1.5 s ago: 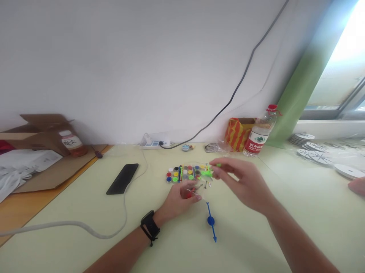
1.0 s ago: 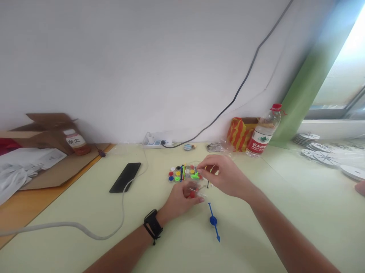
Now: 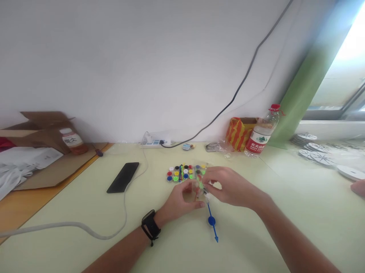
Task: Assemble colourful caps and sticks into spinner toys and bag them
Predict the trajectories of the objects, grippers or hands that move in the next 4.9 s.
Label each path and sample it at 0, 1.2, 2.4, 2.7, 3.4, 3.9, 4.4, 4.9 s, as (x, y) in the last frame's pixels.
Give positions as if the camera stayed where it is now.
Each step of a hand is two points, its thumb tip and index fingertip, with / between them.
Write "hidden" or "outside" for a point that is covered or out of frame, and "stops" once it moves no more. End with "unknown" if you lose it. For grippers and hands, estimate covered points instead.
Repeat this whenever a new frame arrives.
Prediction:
green spinner toy: (200, 184) (194, 190) (199, 193) hidden hidden hidden hidden (196, 189)
blue spinner toy: (212, 221) (212, 221) (206, 179) (206, 183) (198, 184) (192, 183) (197, 184) (199, 198)
left hand: (206, 205)/(199, 195) (204, 200)/(202, 194) (203, 206)/(194, 200) unknown
right hand: (207, 183)/(207, 191) (210, 184)/(206, 175) (211, 174)/(208, 180) (213, 176)/(215, 179) (210, 160)/(214, 163) (205, 185)/(213, 196) (202, 188)/(200, 190) (203, 185)/(201, 175)

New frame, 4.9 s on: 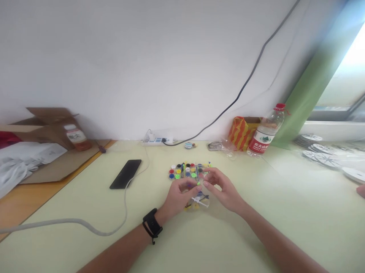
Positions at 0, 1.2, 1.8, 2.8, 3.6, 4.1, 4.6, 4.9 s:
clear plastic bag of spinners: (198, 196) (200, 199) (198, 196) (198, 192) (199, 196) (197, 206) (198, 202) (194, 203)
green spinner toy: (199, 187) (198, 194) (196, 192) (197, 191) (195, 195) (195, 201) (200, 197) (197, 200)
blue spinner toy: (201, 196) (204, 200) (200, 195) hidden (201, 195) (200, 202) (205, 202) (202, 206)
left hand: (202, 188)/(201, 186) (196, 183)/(204, 173) (194, 180)/(201, 170) (192, 181)/(201, 173) (194, 181)/(203, 173) (195, 183)/(206, 177) (199, 183)/(197, 181) (194, 178)/(193, 174)
right hand: (206, 183)/(204, 173) (205, 194)/(207, 197) (201, 201)/(198, 194) (199, 197)/(194, 186) (197, 205)/(191, 192) (198, 209)/(196, 202) (208, 179)/(208, 165) (204, 183)/(202, 179)

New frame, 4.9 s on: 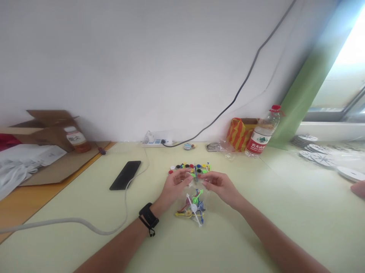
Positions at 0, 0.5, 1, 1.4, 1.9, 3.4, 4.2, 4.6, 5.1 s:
clear plastic bag of spinners: (193, 203) (195, 200) (198, 203) (197, 204) (200, 199) (198, 201) (202, 206) (200, 213) (199, 210)
green spinner toy: (196, 200) (197, 196) (199, 200) (198, 202) (201, 197) (199, 197) (203, 202) (200, 208) (198, 206)
blue spinner toy: (200, 206) (203, 201) (205, 204) (205, 205) (207, 201) (205, 201) (209, 205) (207, 212) (205, 209)
left hand: (193, 178)/(192, 174) (186, 176)/(188, 173) (195, 181)/(193, 178) (194, 181)/(193, 182) (192, 181)/(194, 180) (196, 185)/(197, 185) (198, 189)/(196, 192) stops
right hand: (203, 183)/(200, 179) (210, 178)/(207, 180) (206, 177)/(203, 177) (203, 182)/(203, 183) (206, 181)/(202, 179) (203, 183)/(201, 183) (204, 188)/(205, 195) (201, 192)/(207, 199) (205, 184)/(204, 185)

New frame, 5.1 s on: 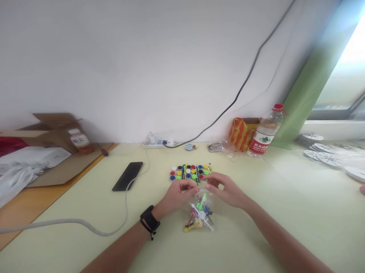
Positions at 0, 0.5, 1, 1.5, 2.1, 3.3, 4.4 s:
clear plastic bag of spinners: (200, 212) (213, 220) (244, 185) (269, 170) stops
green spinner toy: (200, 206) (213, 215) (245, 181) hidden hidden hidden hidden
blue spinner toy: (206, 210) (220, 220) (251, 187) hidden hidden hidden hidden
white stick: hidden (212, 176) (212, 176) (212, 176) (212, 176) (204, 179) (200, 180)
white cap: (207, 178) (207, 178) (207, 178) (207, 178) (207, 178) (207, 178) (201, 195)
left hand: (200, 189)/(199, 193) (204, 199)/(195, 203) (207, 204)/(195, 213) (207, 206)/(194, 211) (206, 203)/(194, 210) (203, 195)/(202, 183) (192, 182)/(190, 187)
right hand: (206, 184)/(206, 185) (212, 200)/(213, 205) (248, 169)/(249, 172) (249, 171)/(244, 167) (245, 170)/(246, 169) (212, 179)/(211, 181) (203, 193)/(204, 194)

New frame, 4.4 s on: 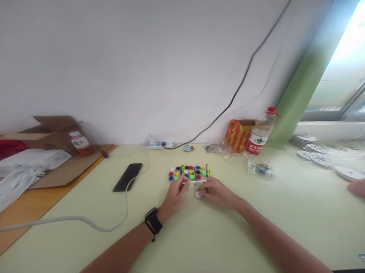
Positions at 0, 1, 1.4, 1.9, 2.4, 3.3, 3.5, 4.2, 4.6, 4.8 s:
white stick: (197, 181) (196, 193) (197, 194) (193, 197) (199, 192) (222, 164) (224, 173) hidden hidden hidden
white cap: (198, 195) (197, 196) (198, 197) (197, 196) (196, 196) (227, 168) (227, 176) hidden hidden hidden
red stick: (210, 183) (210, 183) (210, 183) (210, 183) (210, 183) (210, 183) (210, 183) (212, 184) (212, 181) (215, 175)
left hand: (190, 182)/(188, 188) (193, 194)/(195, 197) (198, 194)/(197, 193) (193, 185)/(192, 185) (188, 179)/(188, 181) (191, 182)/(191, 185) (191, 183)/(192, 186) (195, 188)/(196, 191) stops
right hand: (200, 193)/(201, 194) (202, 196)/(202, 197) (202, 196)/(203, 199) (203, 189)/(201, 185) (201, 189)/(202, 192) (225, 171)/(224, 171) (229, 174)/(229, 177) (214, 181)/(212, 184) (215, 178)/(214, 181) (213, 174)/(214, 177)

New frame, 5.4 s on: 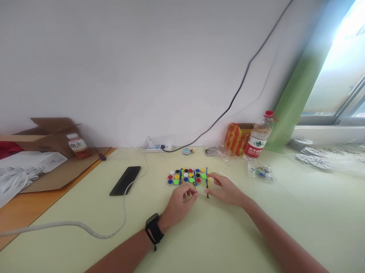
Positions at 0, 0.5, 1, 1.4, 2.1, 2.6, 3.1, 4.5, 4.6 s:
red stick: (216, 183) (212, 190) (212, 180) (207, 181) (206, 182) (210, 183) (206, 199) (198, 193) (198, 194)
red cap: (198, 180) (198, 180) (198, 180) (198, 180) (198, 180) (204, 182) (199, 200) (195, 195) (195, 196)
left hand: (197, 193)/(198, 197) (197, 194)/(199, 198) (197, 194)/(198, 198) (197, 195)/(198, 198) (198, 195)/(198, 198) (197, 194)/(198, 195) (202, 205)/(203, 197) (200, 194)/(202, 191) (200, 195)/(201, 193)
right hand: (208, 188)/(207, 179) (210, 191)/(205, 186) (213, 180)/(211, 185) (208, 183)/(205, 183) (207, 183)/(205, 185) (213, 185)/(211, 188) (211, 202)/(210, 207) (202, 193)/(199, 190) (201, 194)/(199, 191)

